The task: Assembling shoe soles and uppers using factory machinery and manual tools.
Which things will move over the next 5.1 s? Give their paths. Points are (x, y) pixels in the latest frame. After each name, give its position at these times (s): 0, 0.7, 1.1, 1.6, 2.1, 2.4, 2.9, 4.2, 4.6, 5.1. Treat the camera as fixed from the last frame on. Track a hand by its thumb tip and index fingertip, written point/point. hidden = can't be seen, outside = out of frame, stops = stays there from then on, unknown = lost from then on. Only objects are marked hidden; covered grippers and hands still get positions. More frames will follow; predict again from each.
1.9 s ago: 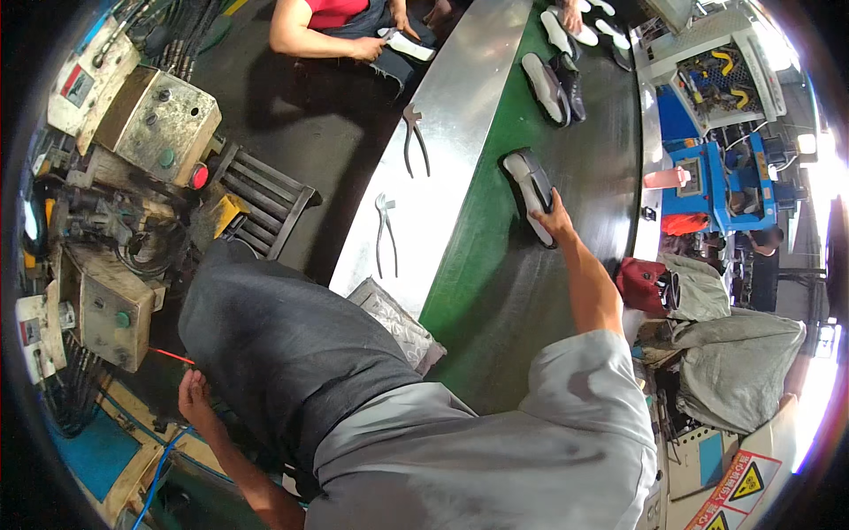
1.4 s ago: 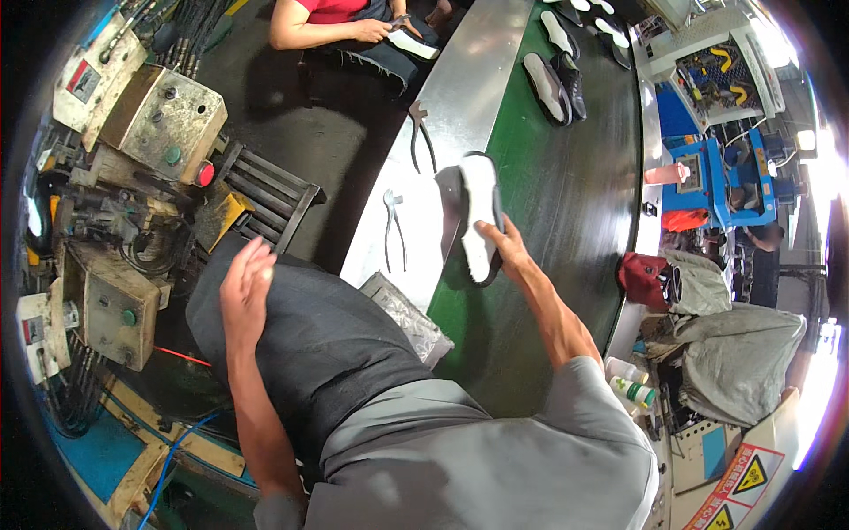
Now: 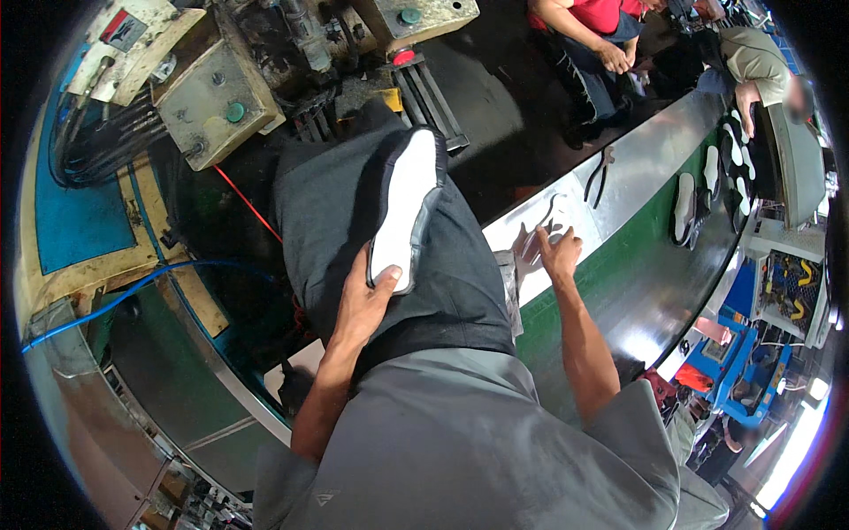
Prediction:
black shoe with white insole: (407, 209) (410, 210) (415, 206) (404, 204) (412, 205) (401, 209) (400, 201) (395, 211) (393, 193) (456, 112)
silver lasting pliers: (547, 223) (481, 236) (426, 264) (423, 260) (436, 261) (438, 254) (408, 234) hidden (536, 262) (536, 262)
left hand: (398, 269)/(378, 241) (415, 272)/(384, 240) (417, 278)/(382, 245) (405, 273)/(376, 240) (393, 261)/(378, 235) (385, 260)/(376, 235) (389, 265)/(372, 238) (326, 163)/(324, 149) (332, 153)/(336, 139) outside
right hand: (537, 231)/(568, 229) (490, 249)/(502, 266) (441, 276)/(462, 259) (440, 268)/(461, 252) (456, 274)/(478, 264) (465, 273)/(474, 260) (445, 249)/(447, 228) (416, 226)/(431, 205) (428, 266)/(396, 233) (465, 209)/(460, 155)

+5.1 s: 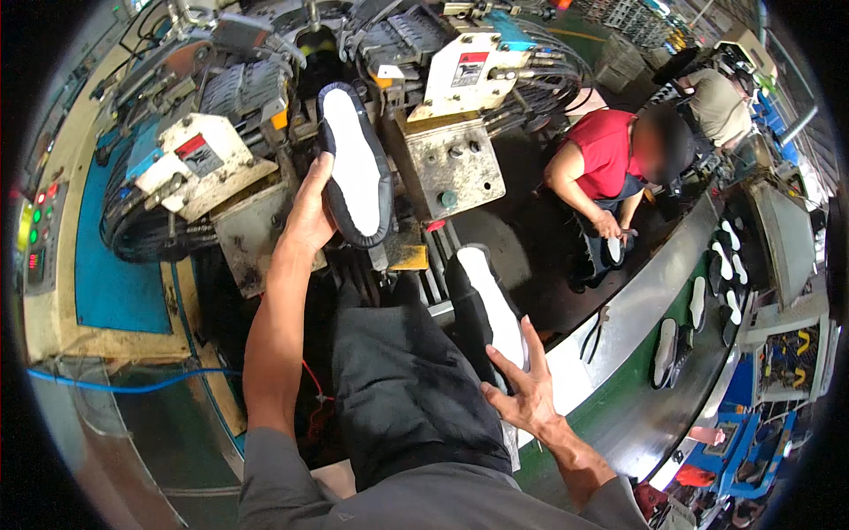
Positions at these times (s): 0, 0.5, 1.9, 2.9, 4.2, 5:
black shoe with white insole: (488, 315) (352, 135) (307, 123) hidden (390, 295) (390, 295)
black shoe with white insole: (354, 164) (289, 286) (350, 333) (328, 368) hidden hidden
black shoe with white insole: (682, 355) (682, 355) (682, 355) (682, 355) (682, 355) (619, 412)
left hand: (322, 154)/(345, 151) (269, 332)/(265, 283) (347, 379)/(313, 320) (350, 407)/(299, 375) (326, 348)/(325, 335) (394, 352)/(401, 344)
right hand: (487, 389)/(488, 352) (378, 218)/(367, 168) (314, 138)/(317, 95) (371, 384)/(364, 384) (563, 398)/(567, 390) (608, 405)/(619, 406)

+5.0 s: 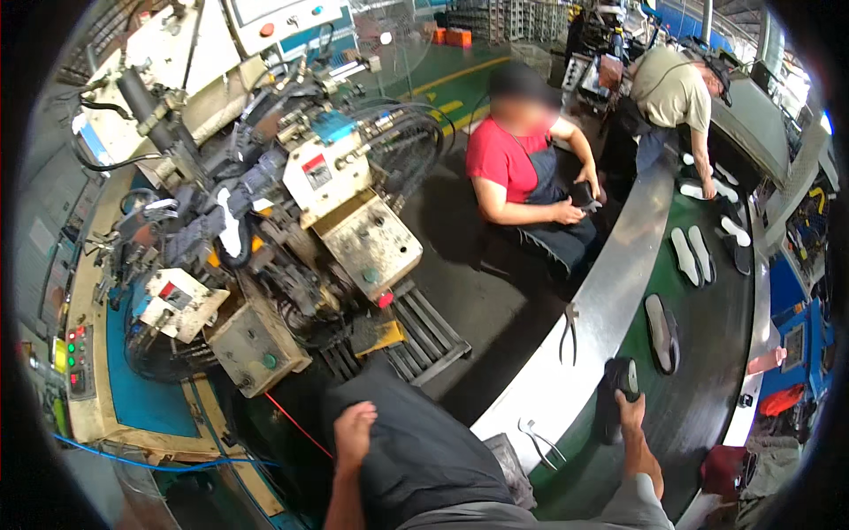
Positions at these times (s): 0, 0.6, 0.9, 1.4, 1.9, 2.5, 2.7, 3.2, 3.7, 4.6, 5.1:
black shoe with white insole: (232, 225) (232, 225) (232, 225) (232, 225) (232, 225) (232, 225) (232, 225) (232, 225) (232, 225) (260, 272) (218, 385)
black shoe with white insole: (621, 395) (447, 426) (386, 446) (376, 458) (377, 454) (371, 459) (372, 460) (379, 462) (368, 441) (346, 333) (254, 247)
left hand: (365, 413)/(370, 406) (416, 385)/(419, 358) (356, 401)/(359, 389) (359, 422)/(358, 403) (358, 433)/(354, 405) (353, 425)/(356, 407) (355, 430)/(359, 408) (363, 429)/(362, 410) (348, 410)/(355, 406) (255, 275)/(270, 267) (234, 425)/(235, 389)
right hand: (626, 390)/(643, 385) (474, 395)/(444, 404) (385, 419)/(389, 390) (367, 434)/(372, 403) (366, 435)/(372, 400) (363, 437)/(367, 408) (369, 424)/(373, 405) (372, 439)/(379, 409) (416, 477)/(383, 459) (391, 394)/(370, 359) (274, 302)/(257, 271)

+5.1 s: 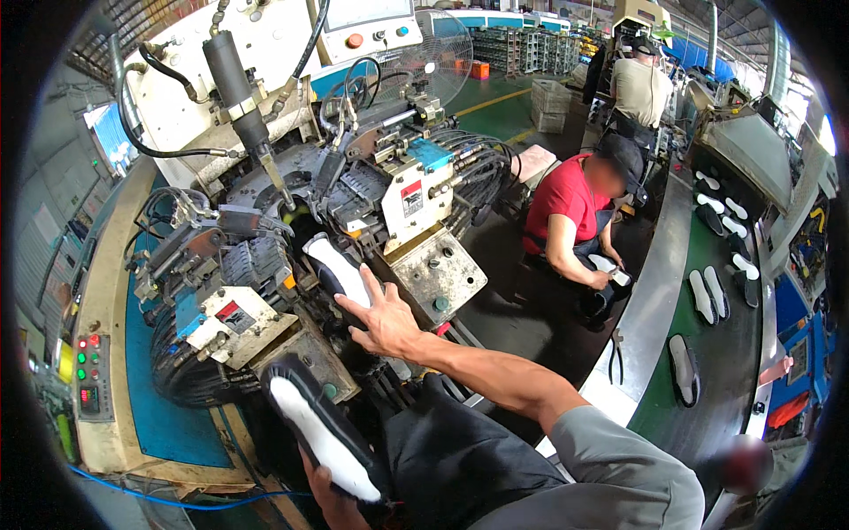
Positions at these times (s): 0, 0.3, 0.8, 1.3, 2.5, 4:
black shoe with white insole: (322, 431) (347, 499) (369, 470) (363, 420) hidden hidden
black shoe with white insole: (340, 274) (335, 285) (324, 275) (297, 242) hidden (376, 351)
black shoe with white insole: (685, 370) (685, 370) (685, 370) (685, 370) (685, 370) (626, 413)
left hand: (320, 469)/(305, 427) (341, 508)/(340, 483) (371, 502)/(360, 475) (377, 468)/(368, 446) (281, 507)/(274, 501) (571, 437)/(563, 409)
right hand: (355, 333)/(337, 300) (345, 341)/(330, 304) (339, 326)/(326, 290) (306, 282)/(296, 250) (508, 424)/(501, 417) (622, 421)/(619, 415)

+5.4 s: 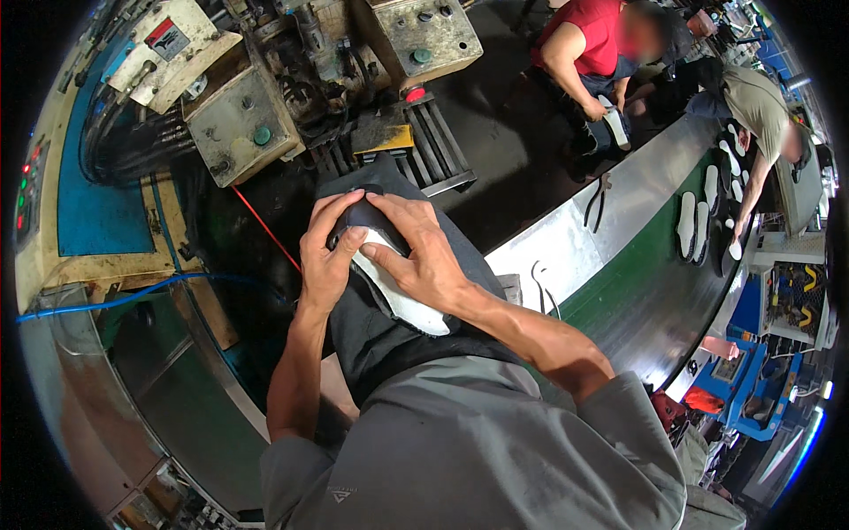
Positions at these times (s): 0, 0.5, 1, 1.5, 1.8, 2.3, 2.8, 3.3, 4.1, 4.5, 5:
black shoe with white insole: (305, 28) (305, 28) (305, 28) (305, 28) (305, 28) (305, 28) (305, 28) (305, 28) (305, 28) (305, 28) (270, 46)
black shoe with white insole: (394, 269) (405, 258) (412, 233) (412, 242) (423, 244) (431, 255) (435, 249) (429, 246) (424, 222) (453, 189) outside
left hand: (364, 226)/(359, 195) (365, 238)/(368, 199) (378, 222)/(376, 191) (391, 222)/(383, 189) (395, 243)/(391, 198) (398, 210)/(400, 181) (398, 213)/(395, 190) (419, 251)/(397, 219) (385, 185)/(378, 165) (303, 93)/(305, 92) (236, 58)/(267, 39)
right hand: (370, 255)/(374, 197) (390, 252)/(384, 179) (410, 263)/(403, 194) (424, 247)/(420, 220) (413, 243)/(401, 171) (397, 228)/(397, 181) (419, 215)/(413, 180) (435, 245)/(449, 207) (446, 308)/(424, 267) (460, 287)/(450, 237) (354, 74)/(340, 20)

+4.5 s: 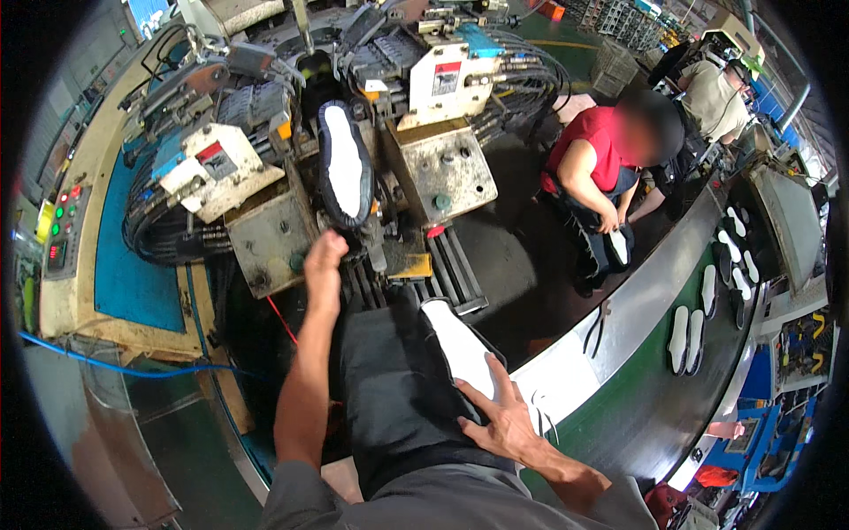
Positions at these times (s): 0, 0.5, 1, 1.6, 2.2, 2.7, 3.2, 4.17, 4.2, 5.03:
black shoe with white insole: (344, 164) (313, 199) (303, 382) (345, 372) (359, 330) (367, 329) (402, 363) (167, 389) (160, 388) hidden
black shoe with white insole: (463, 358) (384, 159) (341, 152) (336, 125) (317, 87) (332, 121) stops
left hand: (339, 239)/(340, 233) (285, 212)/(310, 189) (280, 374)/(294, 340) (327, 390)/(333, 358) (338, 345)/(344, 316) (360, 361)/(335, 315) (408, 405)/(372, 355) (202, 401)/(183, 394) (202, 394)/(187, 386) (321, 341)/(321, 331)
right hand: (466, 421)/(459, 384) (387, 250)/(376, 196) (334, 225)/(331, 180) (326, 197)/(322, 152) (304, 145)/(310, 106) (358, 260)/(366, 232) (436, 365)/(412, 349) (415, 383)/(408, 377) (414, 383)/(406, 376) (641, 430)/(643, 432)

